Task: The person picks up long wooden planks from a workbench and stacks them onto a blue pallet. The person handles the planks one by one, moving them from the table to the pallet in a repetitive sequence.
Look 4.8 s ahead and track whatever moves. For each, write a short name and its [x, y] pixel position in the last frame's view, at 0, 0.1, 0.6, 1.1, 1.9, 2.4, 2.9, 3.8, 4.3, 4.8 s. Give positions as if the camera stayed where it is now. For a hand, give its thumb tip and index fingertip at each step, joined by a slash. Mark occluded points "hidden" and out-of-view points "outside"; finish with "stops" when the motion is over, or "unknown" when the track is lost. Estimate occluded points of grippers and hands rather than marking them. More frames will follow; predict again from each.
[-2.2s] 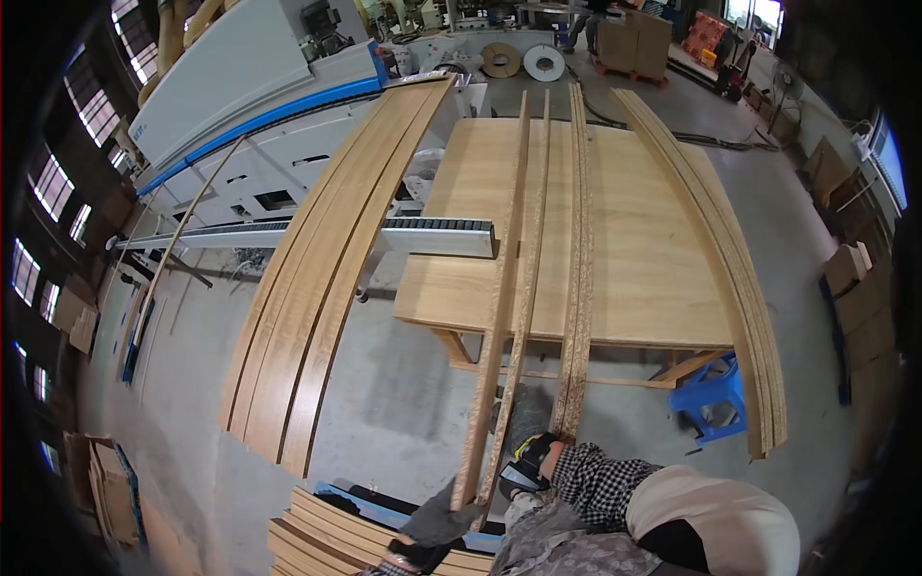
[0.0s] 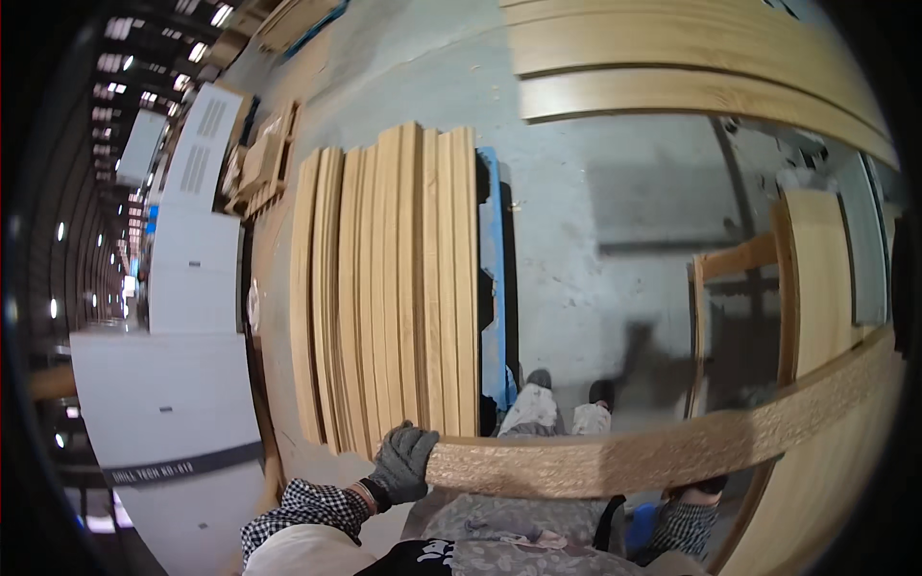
bundle of long wooden planks: [677, 454] [684, 465] [684, 425] [529, 332] [497, 324] [504, 323] [465, 293] stops
left hand: [425, 471]/[433, 441] [418, 487]/[420, 462] [435, 522]/[423, 503] [448, 568]/[440, 548] [454, 500]/[450, 485] [503, 512]/[501, 508] [463, 503]/[467, 495] [451, 366]/[457, 367] [373, 300]/[376, 308] [384, 220]/[379, 219]
right hand: [782, 425]/[770, 385] [776, 431]/[762, 386] [567, 501]/[533, 433] [441, 393]/[439, 389] [430, 318]/[442, 318] [450, 323]/[454, 323] [569, 435]/[574, 428] [406, 221]/[400, 222] [440, 142]/[444, 141] [515, 127]/[518, 126]

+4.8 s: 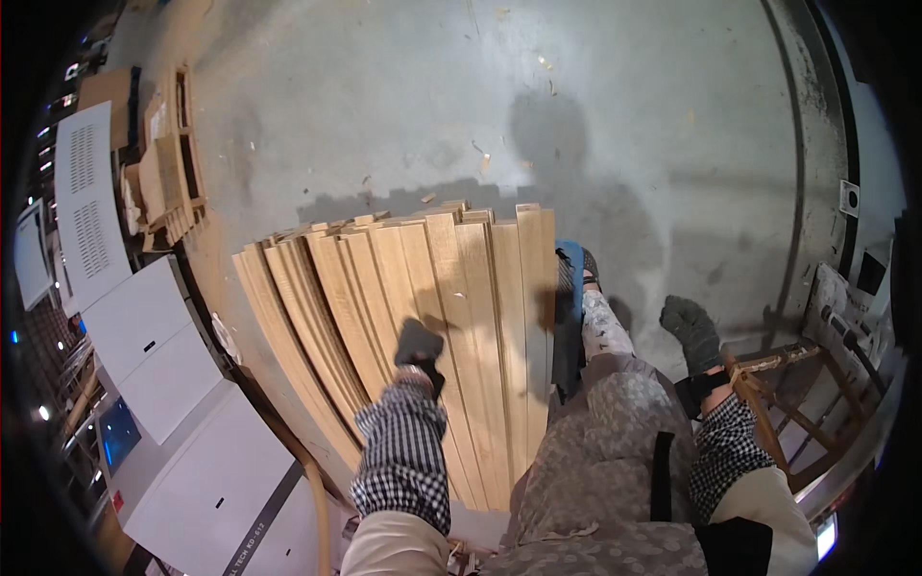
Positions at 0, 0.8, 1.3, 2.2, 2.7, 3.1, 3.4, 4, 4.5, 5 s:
bundle of long wooden planks: [484, 331] [484, 331] [484, 331] [484, 331] [484, 331] [484, 331] [484, 331] [519, 433] [522, 424] [511, 427]
left hand: [435, 348]/[421, 336] [440, 320]/[417, 318] [437, 322]/[419, 319] [514, 410]/[498, 393] [519, 482]/[518, 478] [583, 528]/[584, 524] [561, 520]/[560, 515] [504, 490]/[507, 478] [506, 486]/[511, 474] [574, 510]/[557, 495]
right hand: [665, 317]/[665, 302] [483, 264]/[482, 244] [500, 229]/[497, 217] [615, 339]/[615, 332] [694, 423]/[699, 421] [636, 380]/[637, 371] [590, 429]/[592, 419] [576, 486]/[580, 478] [570, 488]/[576, 480] [576, 483]/[579, 477]

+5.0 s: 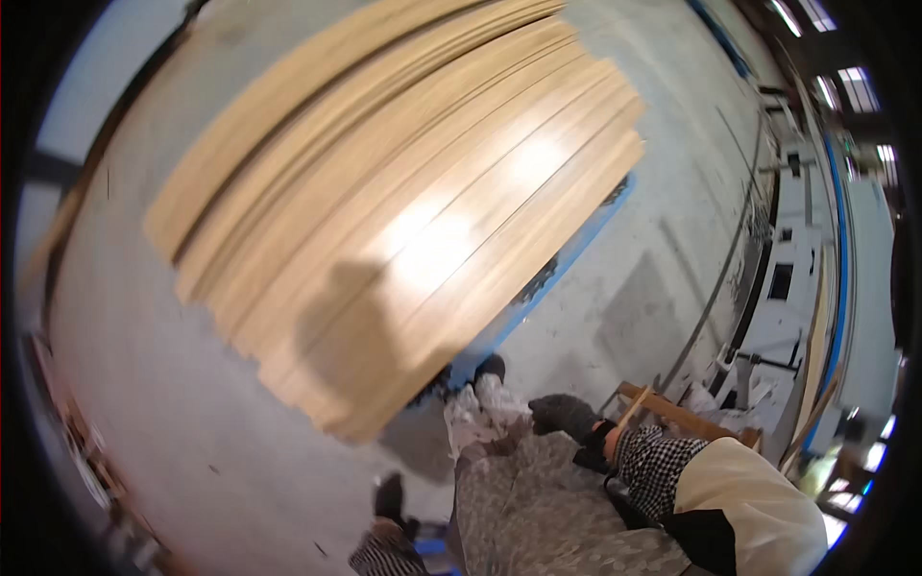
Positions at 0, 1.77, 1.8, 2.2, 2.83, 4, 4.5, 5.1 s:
thick bundle of long wooden planks: hidden [743, 512] [742, 520] [687, 527] [710, 530] [680, 532] [700, 539] [700, 539]
left hand: [415, 517]/[397, 478] [750, 456]/[738, 459] [756, 436]/[742, 441] [770, 336]/[759, 339] [699, 490]/[687, 483] [775, 370]/[764, 370] [783, 340]/[774, 334] [780, 316]/[767, 334]
right hand: [539, 406]/[531, 406] [746, 520]/[747, 507] [745, 528]/[746, 514] [659, 505]/[647, 504] [730, 493]/[720, 506] [642, 520]/[643, 507] [740, 443]/[742, 445] [791, 396]/[784, 404]

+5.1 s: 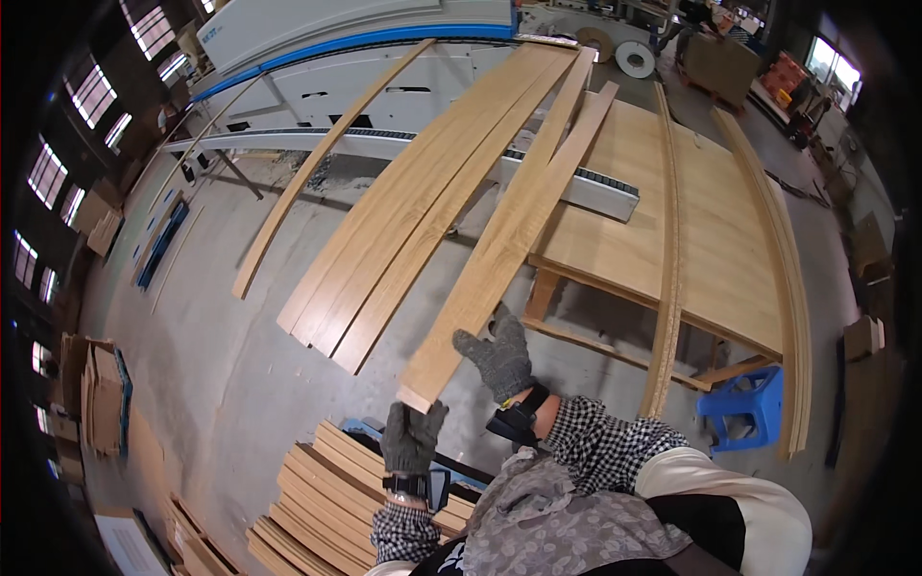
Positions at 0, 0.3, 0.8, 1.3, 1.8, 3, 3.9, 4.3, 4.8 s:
thick bundle of long wooden planks: [671, 262] [671, 262] [671, 262] [671, 262] [666, 258] [669, 256] [669, 256] [652, 268] [663, 278]
pair of long wooden planks: [511, 238] [548, 236] [653, 255] [674, 257] hidden hidden hidden hidden hidden
pair of long wooden planks: [432, 216] [432, 216] [432, 216] [432, 216] [432, 216] [545, 225] [561, 275] [604, 276] hidden
left hand: [387, 404]/[411, 395] [407, 396]/[458, 390] [608, 472]/[596, 403] [620, 430]/[617, 378] [632, 423]/[629, 390] [487, 413]/[485, 396] [553, 520]/[525, 494] [613, 439]/[589, 422] [554, 420]/[539, 402]
right hand: [459, 334]/[472, 316] [491, 337]/[489, 323] [610, 415]/[581, 405] [642, 373]/[653, 353] [624, 392]/[649, 365] [498, 354]/[499, 348] [594, 318]/[586, 302] [635, 374]/[640, 363] [641, 401]/[640, 382]

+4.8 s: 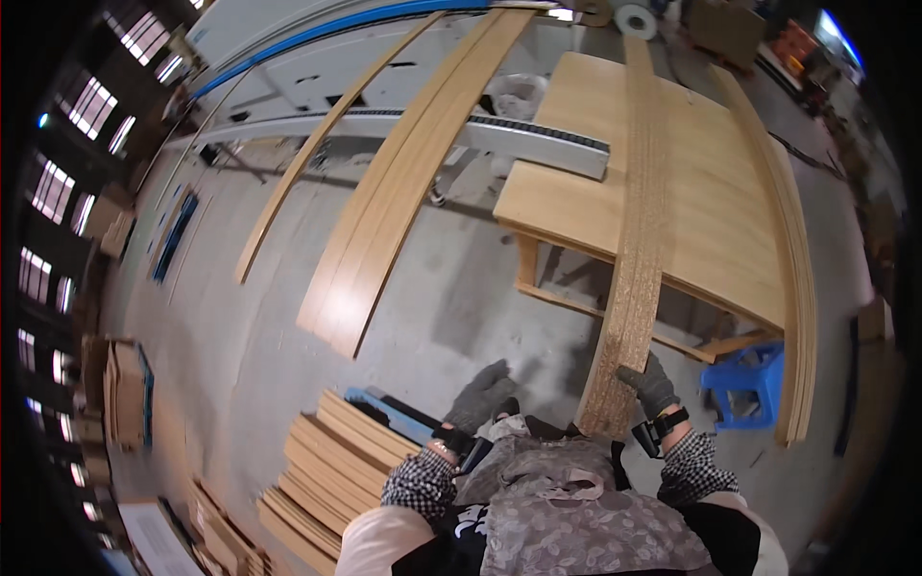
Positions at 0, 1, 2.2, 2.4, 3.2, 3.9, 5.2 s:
thick bundle of long wooden planks: [641, 238] [604, 270] [504, 432] [438, 470] [467, 499] [471, 468] [351, 448]
left hand: [518, 384]/[509, 365] [502, 459]/[475, 424] [614, 564]/outside [656, 560]/[624, 572] [639, 516]/[616, 521] [616, 469]/[615, 467] [350, 356]/[349, 347]
right hand: [615, 369]/[618, 348] [636, 263]/[605, 266] [489, 437]/[472, 446] [466, 476]/[459, 484] [443, 467]/[450, 465] [463, 472]/[464, 467] [541, 362]/[528, 353]

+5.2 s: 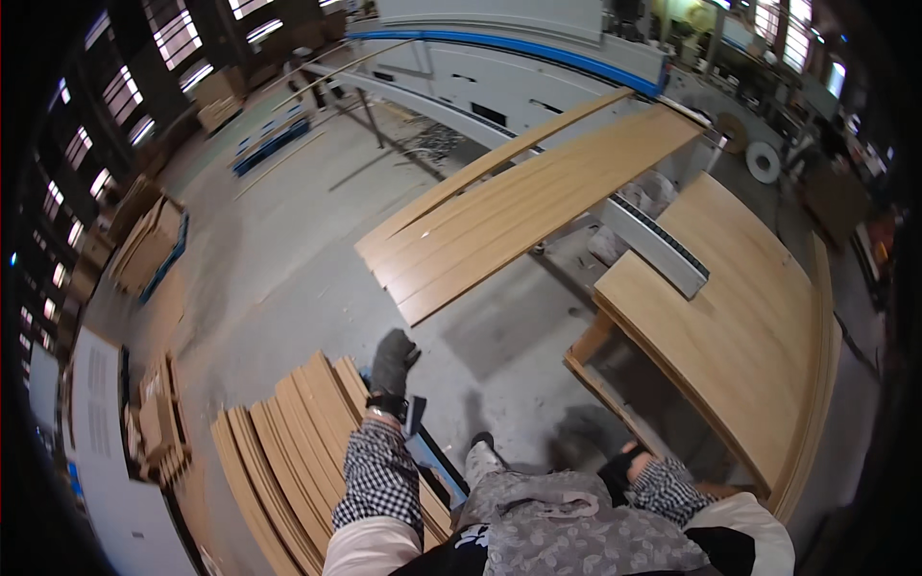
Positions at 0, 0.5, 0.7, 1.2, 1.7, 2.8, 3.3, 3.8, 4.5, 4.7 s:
set of long wooden planks: [540, 204] [543, 236] [548, 234] [572, 249] [586, 269] [730, 376] [742, 395] stops
pair of long wooden planks: [483, 170] [495, 193] [505, 198] [529, 213] [550, 233] [600, 205] [600, 205] [576, 201] [610, 262] [621, 261]
left hand: [401, 345]/[402, 336] [379, 276]/[378, 269] [388, 291]/[381, 283] [413, 329]/[404, 320] [444, 372]/[431, 359] [698, 440]/[692, 439] [717, 448]/[700, 434] [530, 318]/[514, 285] [526, 391]/[533, 388] [563, 383]/[570, 379]
right hand: [571, 435]/[563, 422] [466, 309]/[482, 303] [477, 318]/[495, 316] [501, 335]/[521, 326] [520, 345]/[534, 333] [638, 548]/[618, 532] [640, 523]/[662, 503] [624, 480]/[655, 454] [532, 374]/[549, 367] [546, 416]/[556, 406]

